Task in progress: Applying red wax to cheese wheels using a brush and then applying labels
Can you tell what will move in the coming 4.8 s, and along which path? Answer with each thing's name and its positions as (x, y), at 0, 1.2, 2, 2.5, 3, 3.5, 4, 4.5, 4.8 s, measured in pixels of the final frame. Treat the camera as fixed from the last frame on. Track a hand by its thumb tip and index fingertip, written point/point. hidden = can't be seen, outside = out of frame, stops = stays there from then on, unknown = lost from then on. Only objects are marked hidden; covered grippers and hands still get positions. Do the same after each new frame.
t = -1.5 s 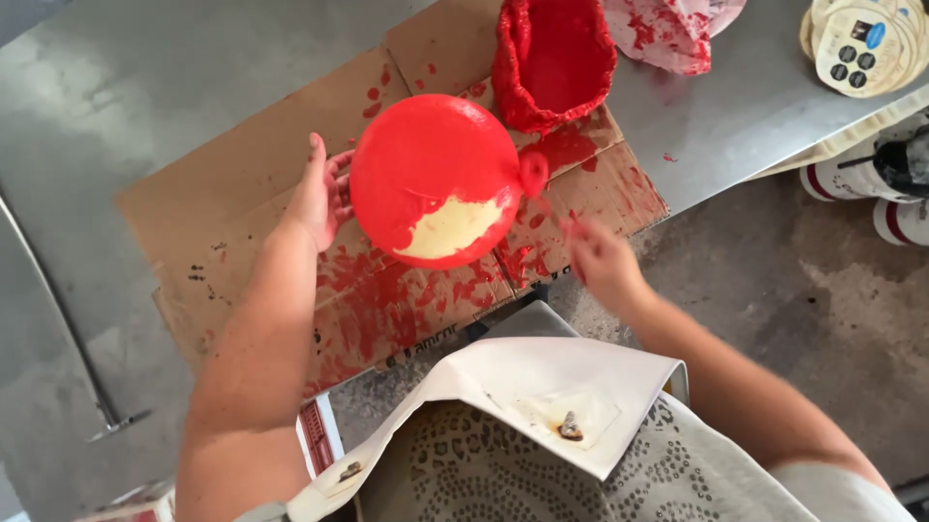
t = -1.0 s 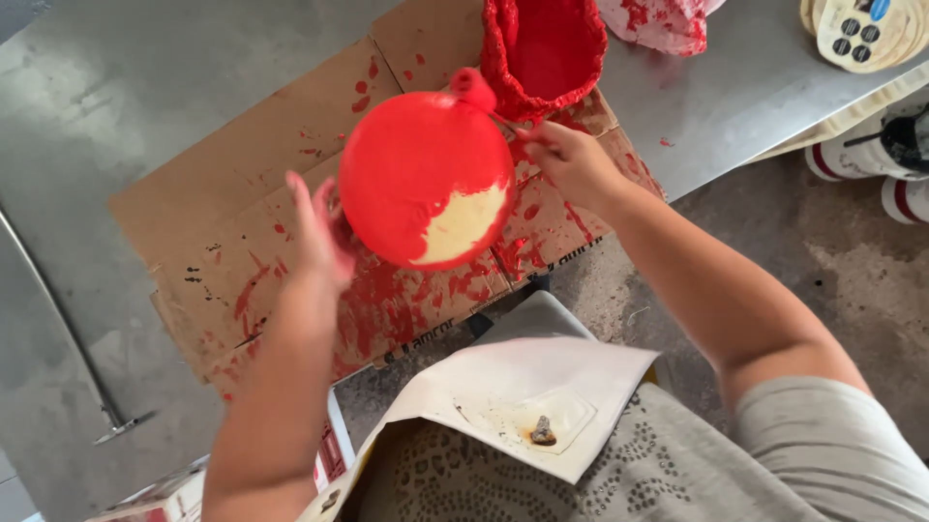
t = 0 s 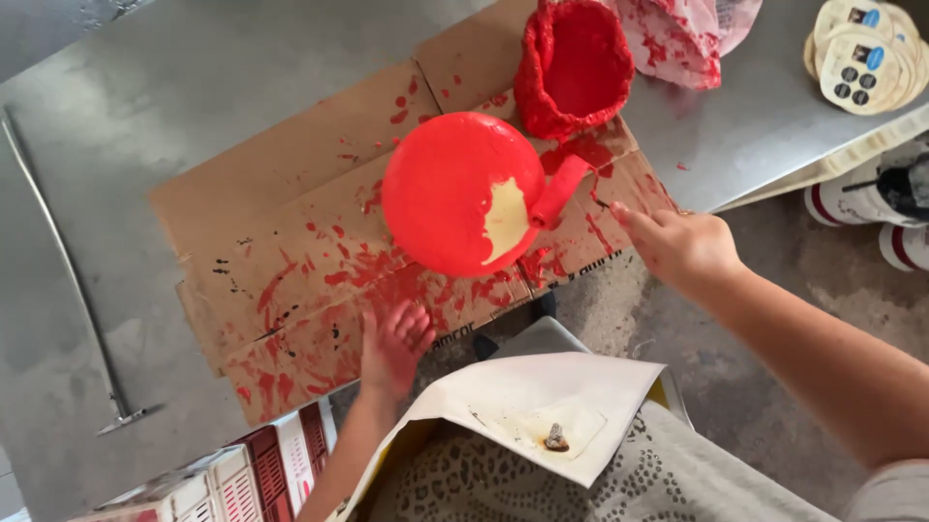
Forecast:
small wax roller with black handle: (584, 186) (531, 143) (549, 139) (535, 288) (487, 286) (564, 251) (593, 220) (472, 250) (582, 215)
left hand: (363, 307)/(406, 299) (397, 333)/(424, 331) (411, 314)/(437, 315) (395, 335)/(419, 332) (376, 369)/(401, 362) (385, 368)/(407, 362) (431, 370)/(450, 363) (456, 388)/(474, 377) (468, 385)/(481, 373)
right hand: (636, 225)/(613, 207) (572, 169)/(576, 158) (572, 176)/(583, 196) (561, 311)/(574, 343) (524, 293)/(526, 302) (614, 244)/(624, 275) (649, 229)/(644, 214) (529, 239)/(522, 228) (615, 205)/(631, 198)

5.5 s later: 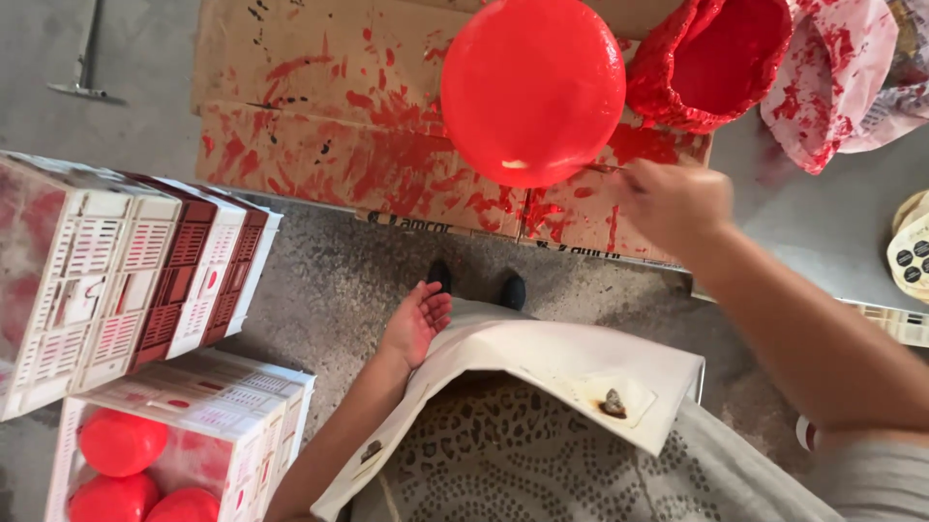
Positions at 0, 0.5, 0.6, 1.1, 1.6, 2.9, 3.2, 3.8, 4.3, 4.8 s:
small wax roller with black handle: (581, 162) (614, 181) (566, 180) (633, 165) (658, 176) (675, 154) (547, 192) (526, 183) (683, 159) (558, 119)
left hand: (421, 284)/(439, 285) (415, 289)/(432, 290) (416, 285)/(434, 288) (417, 284)/(433, 287) (408, 285)/(424, 284) (414, 284)/(429, 286) (419, 282)/(434, 282) (428, 277)/(443, 278) (410, 261)/(425, 264) (357, 242)/(376, 247)
right hand: (619, 180)/(647, 193) (648, 178)/(679, 198) (601, 179)/(595, 160) (672, 181)/(693, 197) (675, 206)/(659, 237) (702, 204)/(699, 211) (610, 205)/(622, 204) (577, 190)/(603, 202) (713, 208)/(734, 205) (617, 106)/(605, 78)

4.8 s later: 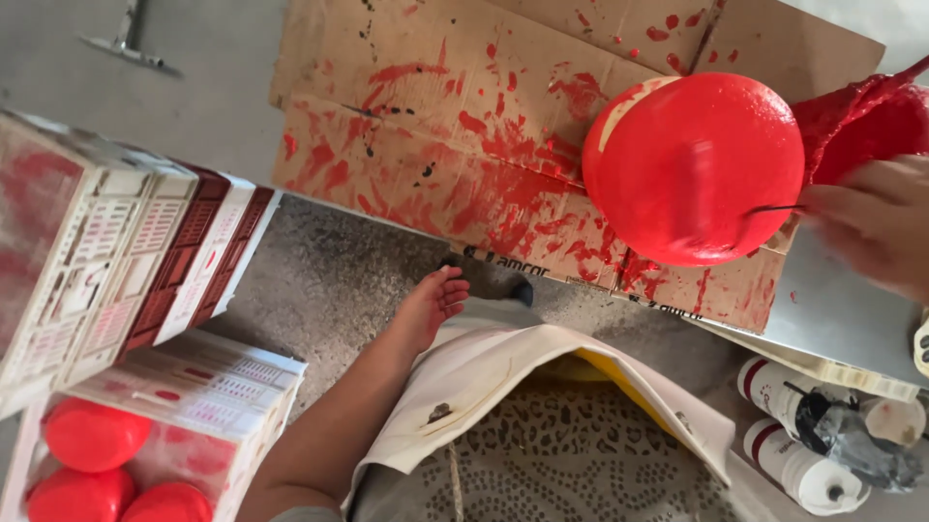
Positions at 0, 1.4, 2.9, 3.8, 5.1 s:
small wax roller with black handle: (733, 207) (737, 247) (820, 229) stops
round Holanda cheese label: hidden hidden hidden outside (809, 232)
left hand: (445, 270)/(459, 273) (463, 243)/(474, 251) (573, 280)/(569, 281) (560, 299)/(554, 294) (791, 212)/(792, 182)
right hand: (811, 215)/(806, 185) (725, 277)/(717, 329) (876, 280)/(905, 284) outside outside

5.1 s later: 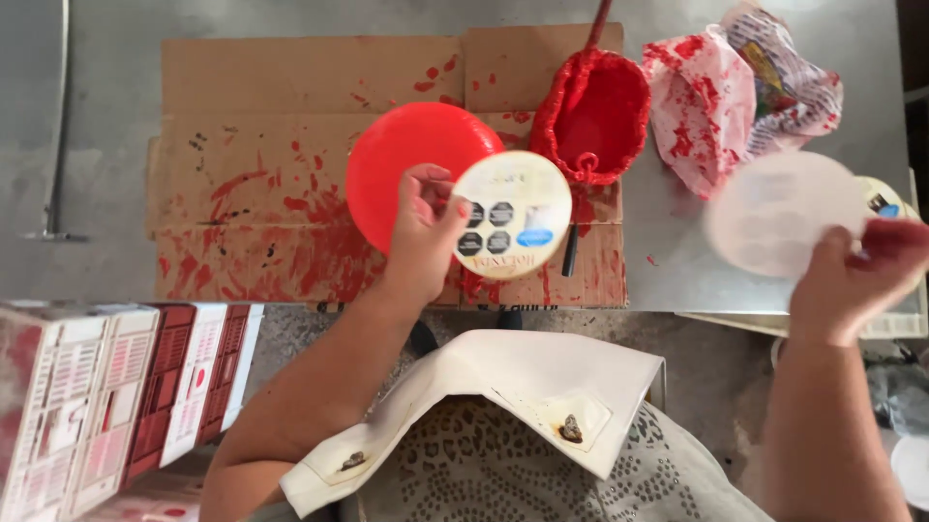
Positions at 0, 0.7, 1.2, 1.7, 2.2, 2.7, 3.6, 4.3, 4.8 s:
round Holanda cheese label: (509, 215) (427, 178) (437, 180) (427, 180) stops
round Holanda cheese label: (785, 213) (743, 254) stops
left hand: (468, 205)/(449, 181) (389, 161)/(369, 138) (442, 210)/(440, 141) (377, 199)/(349, 148) (286, 313)/(256, 294) (285, 322)/(257, 303) (294, 305)/(272, 282) (263, 329)/(241, 308) (255, 332)/(233, 311)
right hand: (827, 237)/(863, 227) (708, 273)/(732, 252) (695, 272)/(717, 259) (623, 227)/(661, 199) (402, 227)/(390, 133) (393, 157)/(385, 63) (435, 226)/(423, 166) (445, 192)/(456, 127) (424, 224)/(445, 147)

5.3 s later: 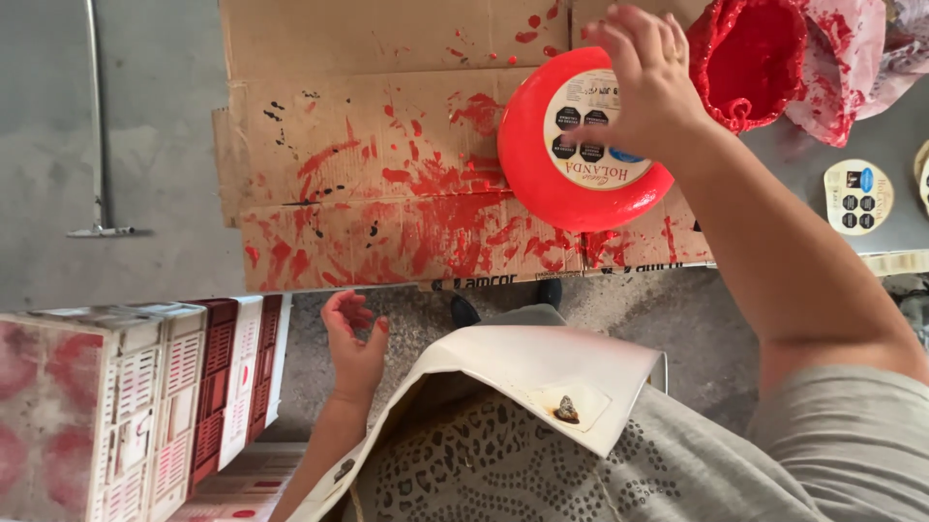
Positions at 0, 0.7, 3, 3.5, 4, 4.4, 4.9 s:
red waxed cheese wheel: (588, 138) (588, 138) (592, 136) (455, 201) (234, 368) (100, 441) (123, 428)
round Holanda cheese label: (598, 129) (598, 129) (592, 134) (456, 201) (235, 367) (97, 436) (114, 425)
left hand: (380, 320)/(354, 298) (412, 263)/(387, 232) (475, 138)/(514, 150) (349, 262)/(386, 254) (130, 498)/(160, 476) outside (81, 519)/(109, 492)
right hand: (568, 141)/(595, 26) (674, 96)/(671, 61) unknown

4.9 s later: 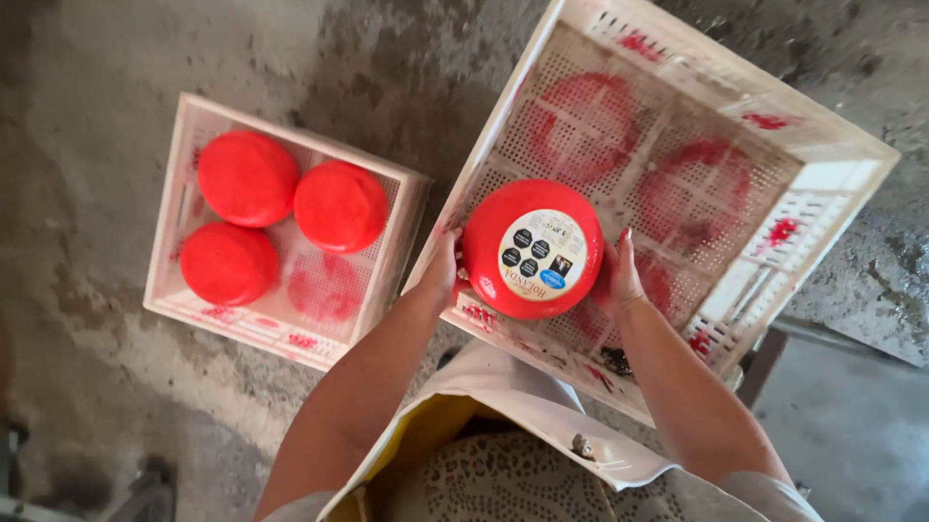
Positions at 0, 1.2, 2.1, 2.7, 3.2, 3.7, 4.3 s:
partly waxed red cheese wheel: (229, 262) (229, 262) (242, 265) (312, 293) (299, 372) outside outside
left hand: (462, 232)/(473, 237) (242, 322)/(227, 311) (249, 267)/(206, 251) (289, 308)/(285, 293) (214, 352)/(257, 342) (329, 511)/(373, 472) outside
right hand: (630, 231)/(582, 228) (347, 330)/(347, 310) (270, 241)/(294, 252) (311, 246)/(311, 262) (259, 275)/(263, 279) outside outside

